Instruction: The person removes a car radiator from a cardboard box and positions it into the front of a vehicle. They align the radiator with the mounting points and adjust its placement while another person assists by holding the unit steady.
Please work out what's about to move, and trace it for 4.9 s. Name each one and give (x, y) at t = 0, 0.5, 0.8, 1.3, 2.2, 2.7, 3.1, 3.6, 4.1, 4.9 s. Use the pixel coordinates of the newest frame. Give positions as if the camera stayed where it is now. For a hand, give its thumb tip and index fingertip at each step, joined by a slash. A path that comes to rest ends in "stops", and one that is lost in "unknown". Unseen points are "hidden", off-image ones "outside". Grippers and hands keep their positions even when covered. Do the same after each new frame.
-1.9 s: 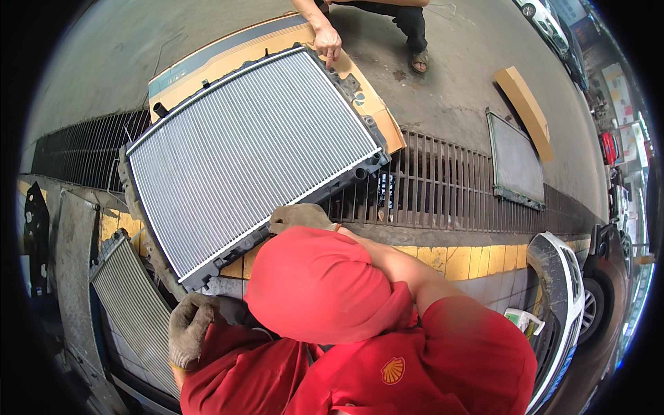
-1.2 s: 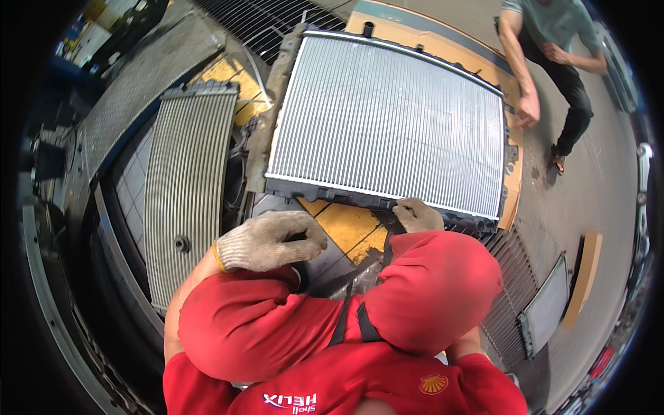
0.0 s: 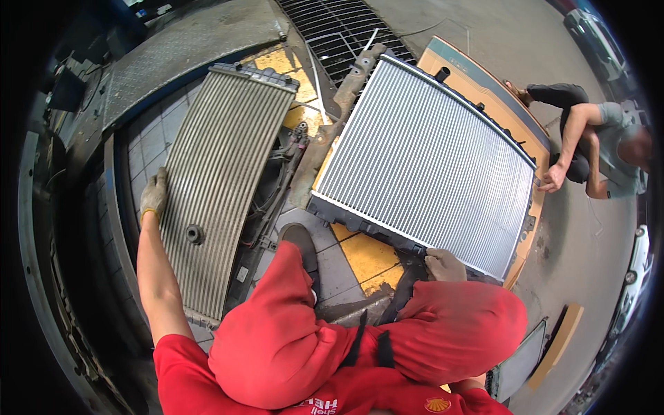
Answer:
left hand: (160, 168)/(154, 177) (159, 166)/(157, 180) (162, 165)/(158, 174) (162, 254)/(141, 239) (332, 160)/(319, 137) (348, 91)/(354, 71) (254, 197)/(249, 180) (267, 219)/(259, 196) (339, 121)/(327, 106) (182, 246)/(159, 239)
right hand: (429, 259)/(429, 254) (430, 258)/(429, 254) (432, 258)/(432, 253) (439, 254)/(438, 250) (430, 256)/(428, 252) (428, 257)/(426, 256) (431, 258)/(431, 254) (433, 250)/(430, 254) (431, 253)/(428, 257) (436, 244)/(433, 245)

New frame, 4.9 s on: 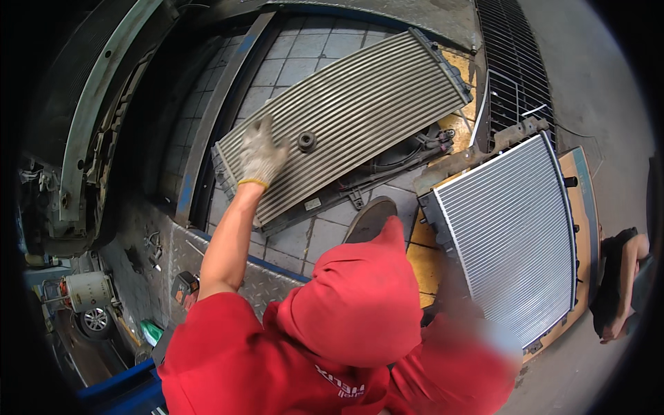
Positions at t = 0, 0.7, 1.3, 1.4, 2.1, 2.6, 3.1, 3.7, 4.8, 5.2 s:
new silver car radiator: (510, 241) (516, 238) (508, 245) (507, 243) (506, 259) (510, 268) stops
dark metal radiator mounting bracket: (558, 324) (558, 324) (558, 324) (558, 324) (558, 324) (558, 324) (558, 324) (528, 349) stops
left hand: (283, 141)/(266, 120) (242, 227)/(227, 171) (336, 170)/(340, 147) (373, 177)/(380, 157) (421, 313)/(420, 307) (506, 314)/(505, 313) (501, 338)/(499, 335) (483, 364)/(484, 368) (479, 360)/(479, 365) (475, 366)/(477, 366)
right hand: (472, 303)/(467, 302) (474, 303)/(471, 299) (472, 307)/(468, 303) (477, 303)/(473, 299) (495, 279)/(476, 279) (486, 337)/(469, 335) (461, 399)/(451, 393) (461, 364)/(458, 364) (468, 366)/(456, 374) (460, 364)/(441, 364)

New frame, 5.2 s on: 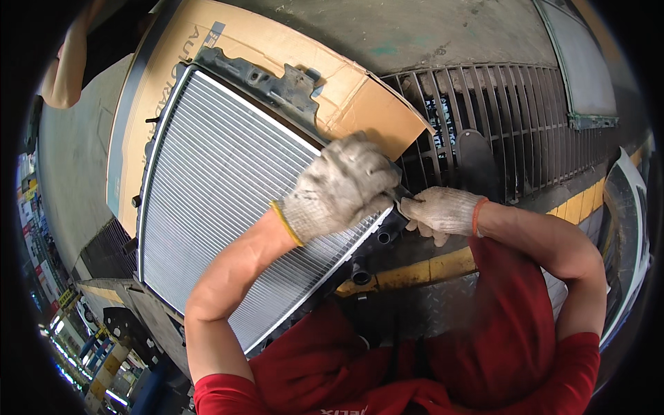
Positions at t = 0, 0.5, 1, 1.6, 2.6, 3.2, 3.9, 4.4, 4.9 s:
dark metal radiator mounting bracket: (294, 102) (281, 112) (282, 113) (275, 119) (280, 116) stops
left hand: (387, 193)/(388, 180) (196, 56)/(182, 63) (186, 60)/(174, 65) (188, 60)/(178, 61) (193, 54)/(187, 51) (185, 57)/(187, 53) (188, 58)/(188, 55) (193, 60)/(190, 58) (192, 56)/(188, 52)
right hand: (400, 205)/(413, 230) (391, 213)/(402, 213) (393, 215)/(397, 213) (394, 213)/(400, 215) (406, 207)/(407, 207) (412, 213)/(408, 212) (414, 215)/(408, 212) (411, 214)/(407, 210) (408, 216)/(409, 211)

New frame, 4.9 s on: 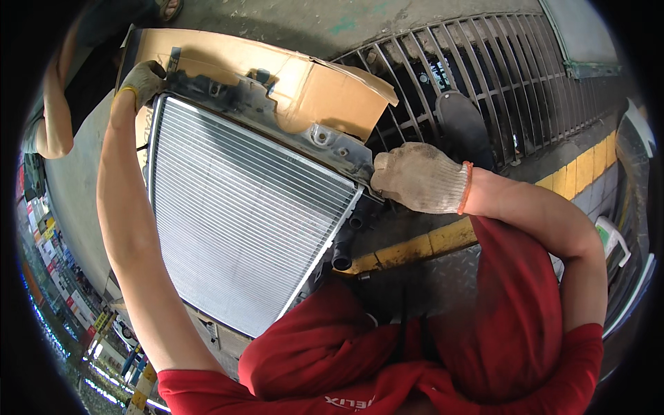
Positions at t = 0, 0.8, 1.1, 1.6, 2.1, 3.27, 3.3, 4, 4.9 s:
left hand: (167, 78)/(163, 76) (165, 83)/(162, 78) (168, 81)/(165, 78) (168, 82)/(164, 77) (166, 81)/(164, 77) (174, 77)/(165, 77) (175, 77)/(165, 77) (191, 33)/(188, 33) (367, 156)/(354, 134)
right hand: (390, 190)/(391, 185) (391, 188)/(389, 182) (393, 190)/(389, 183) (394, 186)/(386, 181) (395, 194)/(388, 188) (392, 200)/(395, 199) (392, 201)/(392, 198) (383, 197)/(386, 198) (378, 197)/(395, 202)

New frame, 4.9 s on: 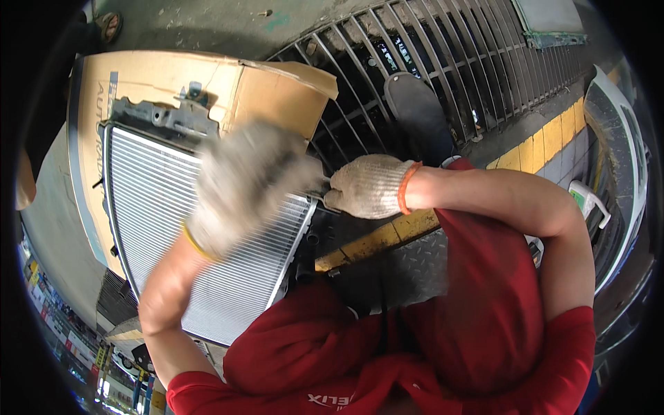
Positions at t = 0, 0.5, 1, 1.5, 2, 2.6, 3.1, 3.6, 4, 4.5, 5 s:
new silver car radiator: (192, 237) (192, 237) (192, 237) (203, 242) (200, 245) (202, 243) (201, 240) (198, 239) (198, 238) (181, 261) (185, 250)
dark metal radiator mounting bracket: (195, 127) (208, 132) (206, 128) (205, 130) (203, 133) (202, 136) (203, 131) (203, 133) (203, 128) (217, 107) (205, 126)
left hand: (309, 166)/(293, 143) (327, 260)/(319, 214) (331, 275)/(329, 251) (318, 268)/(309, 260) (323, 274)/(311, 266) (322, 275)/(310, 267) (324, 275)/(311, 267) (324, 276)/(312, 269) (323, 276)/(311, 270) (330, 258)/(320, 254) (328, 265)/(316, 265)
right hand: (332, 198)/(352, 198) (334, 194)/(353, 200) (347, 204)/(352, 200) (352, 205)/(350, 198) (351, 203)/(356, 199) (350, 219)/(351, 210) (356, 205)/(354, 201) (343, 207)/(365, 207) (357, 204)/(359, 199) (373, 185)/(373, 179) (355, 199)/(358, 201)

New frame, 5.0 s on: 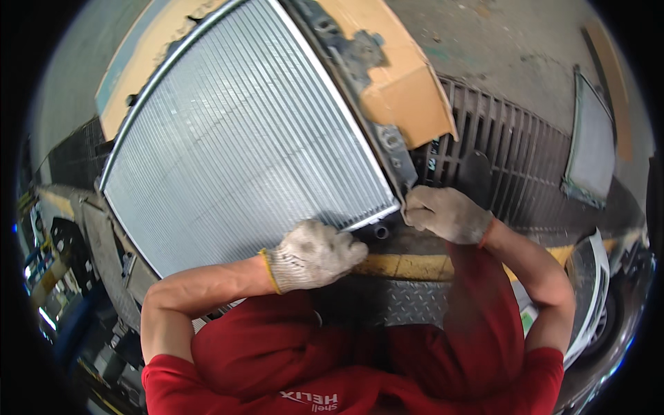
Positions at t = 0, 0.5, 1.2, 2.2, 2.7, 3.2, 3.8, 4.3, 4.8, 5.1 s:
new silver car radiator: (244, 150) (269, 148) (277, 151) (274, 151) (260, 139) (259, 127) (241, 124) (233, 129) (233, 128) (240, 126)
dark metal radiator mounting bracket: (353, 73) (349, 71) (350, 72) (350, 70) (363, 71) (358, 73) (418, 42) (531, 36) (414, 35) (368, 57)
right hand: (412, 217)/(412, 220) (405, 215)/(407, 218) (403, 211)/(406, 223) (405, 212)/(406, 211) (465, 152)/(441, 173) (348, 96)/(364, 93) (419, 79)/(414, 70) (491, 46)/(496, 38) (368, 41)/(374, 24) (365, 70)/(373, 67)

